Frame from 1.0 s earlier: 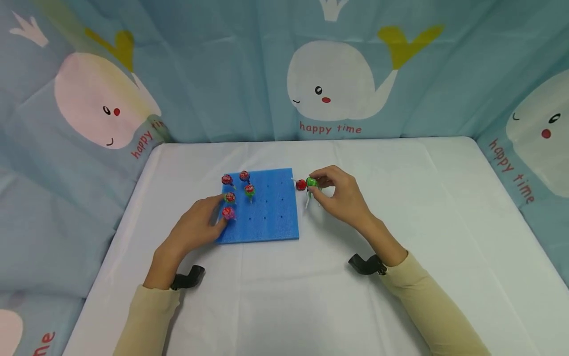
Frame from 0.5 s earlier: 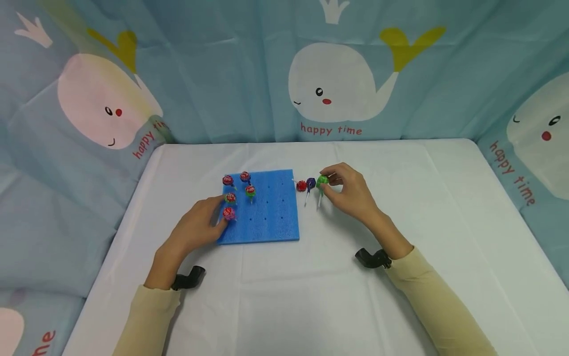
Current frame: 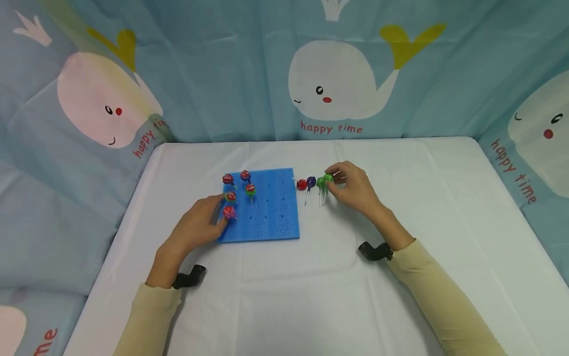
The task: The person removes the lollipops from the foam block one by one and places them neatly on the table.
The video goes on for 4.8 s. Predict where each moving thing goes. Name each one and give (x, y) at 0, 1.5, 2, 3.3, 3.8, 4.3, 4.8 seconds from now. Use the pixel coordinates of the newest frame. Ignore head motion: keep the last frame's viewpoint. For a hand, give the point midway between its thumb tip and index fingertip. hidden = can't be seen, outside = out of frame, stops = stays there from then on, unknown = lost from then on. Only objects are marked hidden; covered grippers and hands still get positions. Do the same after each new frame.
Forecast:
green lollipop: (328, 179) (333, 180) (339, 184) stops
right hand: (322, 178) (323, 179) (317, 175) (272, 194) (260, 195) (247, 193) (242, 192)

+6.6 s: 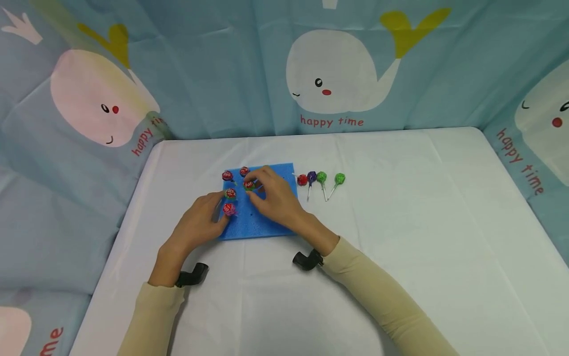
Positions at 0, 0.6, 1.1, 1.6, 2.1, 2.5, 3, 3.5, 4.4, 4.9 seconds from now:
green lollipop with red label: (250, 185) (255, 189) (270, 194) (293, 184) (318, 174) (325, 176) (330, 176) stops
right hand: (239, 187) (245, 192) (261, 198) (286, 186) (311, 174) (318, 176) (322, 174) (324, 174) (315, 177) (307, 179)

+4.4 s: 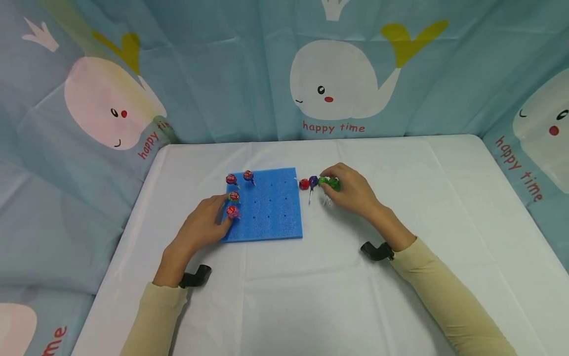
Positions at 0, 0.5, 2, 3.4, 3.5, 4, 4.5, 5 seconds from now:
right hand: (317, 182) (309, 183) (265, 203) (224, 214) stops

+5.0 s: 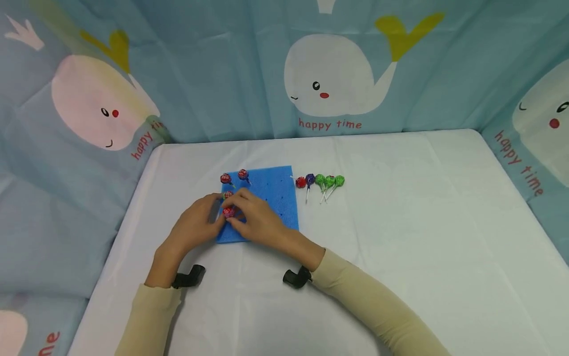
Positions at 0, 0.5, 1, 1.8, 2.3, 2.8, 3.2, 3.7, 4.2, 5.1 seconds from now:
pink lollipop: (229, 212) (229, 209) (232, 209) (264, 204) (285, 200) (305, 188) (320, 184) (332, 180) (343, 177) (350, 177)
right hand: (218, 215) (218, 212) (220, 212) (254, 209) (277, 203) (297, 188) (312, 184) (325, 180) (337, 177) (345, 177)

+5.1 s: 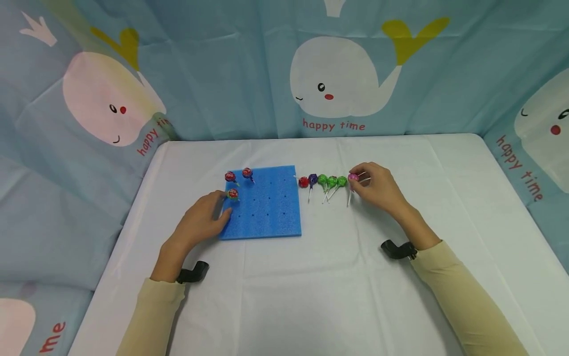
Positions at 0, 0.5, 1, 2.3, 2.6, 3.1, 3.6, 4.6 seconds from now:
right hand: (347, 178) (348, 178) (347, 179) (314, 177) (305, 183) (281, 190) (259, 195) (229, 194)

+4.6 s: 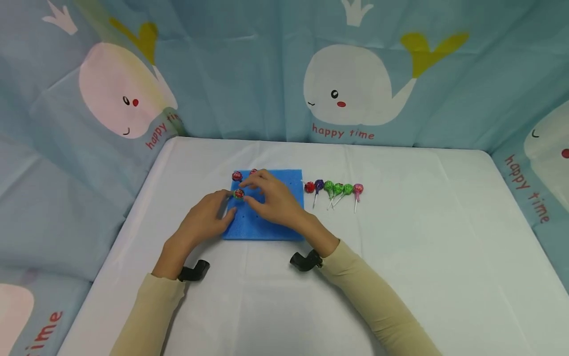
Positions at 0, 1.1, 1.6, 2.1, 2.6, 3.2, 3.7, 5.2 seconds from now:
green lollipop with red label: (239, 194) (239, 196) (240, 193) (240, 191) (241, 189) (264, 195) (286, 193) (359, 181)
right hand: (236, 194) (227, 197) (229, 195) (229, 192) (231, 190) (254, 197) (278, 194) (356, 181)

